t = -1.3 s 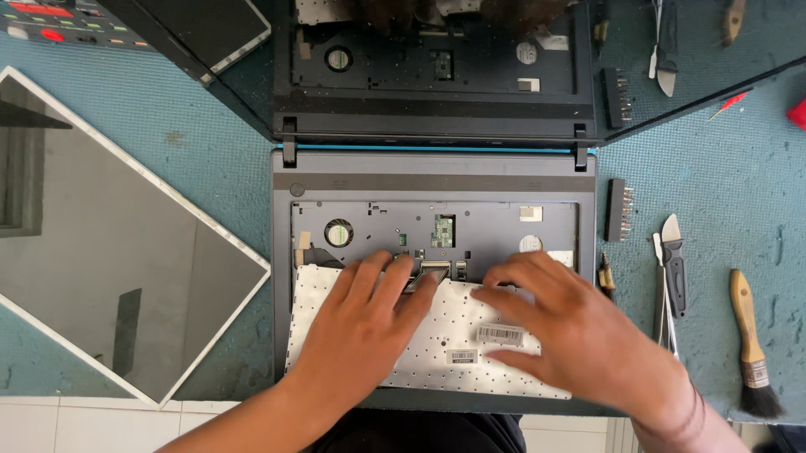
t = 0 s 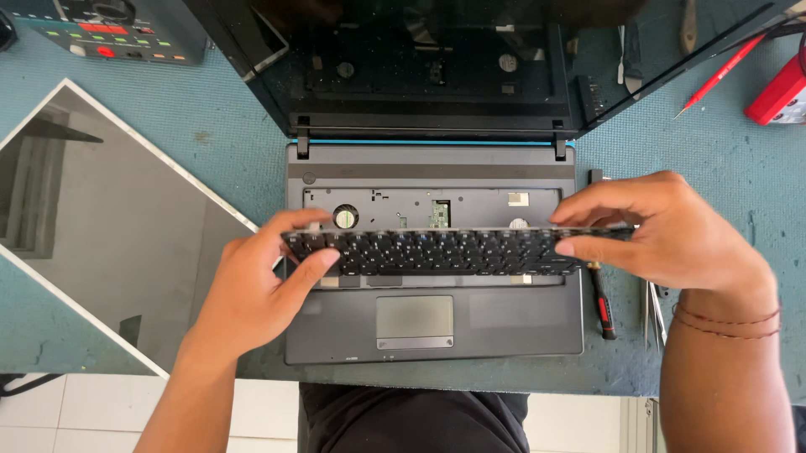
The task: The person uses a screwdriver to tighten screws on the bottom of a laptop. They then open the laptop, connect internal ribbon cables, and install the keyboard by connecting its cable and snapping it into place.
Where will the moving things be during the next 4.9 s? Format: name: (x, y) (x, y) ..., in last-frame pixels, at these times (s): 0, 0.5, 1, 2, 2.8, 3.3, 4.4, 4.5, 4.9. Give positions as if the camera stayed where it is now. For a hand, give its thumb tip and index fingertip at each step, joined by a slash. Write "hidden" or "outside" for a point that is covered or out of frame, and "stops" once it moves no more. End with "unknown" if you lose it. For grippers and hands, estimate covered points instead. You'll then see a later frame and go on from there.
black laptop keyboard: (453, 250) (440, 240) (438, 243) stops
left hand: (330, 252)/(330, 224) (329, 244)/(317, 188) (339, 263)/(318, 197) (336, 284)/(314, 189) (334, 291)/(319, 183) (407, 262)/(359, 190) (366, 248)/(335, 206) (367, 248)/(333, 207) (375, 234)/(332, 199)
right hand: (563, 253)/(554, 223) (549, 218)/(545, 198) (539, 231)/(539, 199) (516, 258)/(526, 192) (514, 271)/(523, 190) (494, 218)/(515, 188) (516, 223)/(532, 199) (521, 221)/(543, 201) (510, 223)/(550, 199)

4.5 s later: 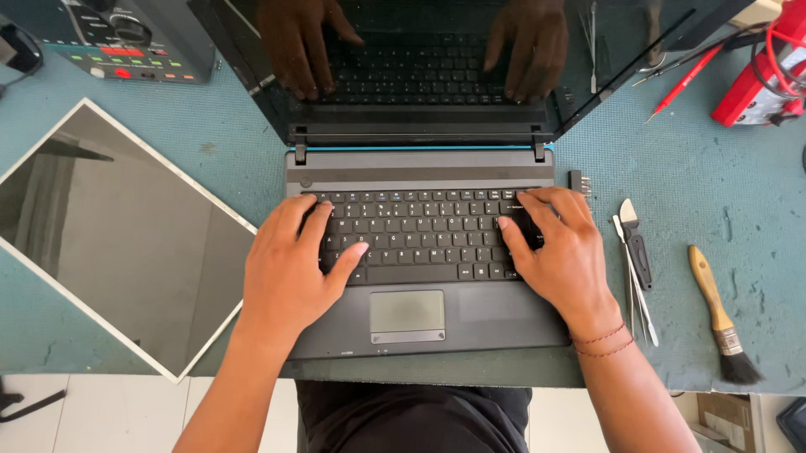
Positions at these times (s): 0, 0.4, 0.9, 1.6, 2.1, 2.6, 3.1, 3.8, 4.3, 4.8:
wooden-handled paintbrush: (718, 315) (718, 315) (718, 315) (718, 315) (718, 315) (718, 315) (718, 315) (718, 315) (717, 312) (588, 236)
left hand: (358, 245)/(326, 208) (365, 233)/(325, 201) (436, 245)/(389, 195) (413, 276)/(405, 198) (412, 279)/(406, 194) (407, 283)/(398, 207) (400, 275)/(361, 205) (460, 291)/(452, 233) (595, 391)/(602, 350) (524, 348)/(526, 307)
right hand: (502, 216)/(521, 198) (492, 219)/(528, 195) (468, 230)/(506, 192) (488, 281)/(484, 201) (464, 270)/(481, 204) (424, 279)/(455, 199) (443, 258)/(499, 194) (635, 270)/(659, 241) (711, 318)/(729, 300) (594, 237)/(591, 227)

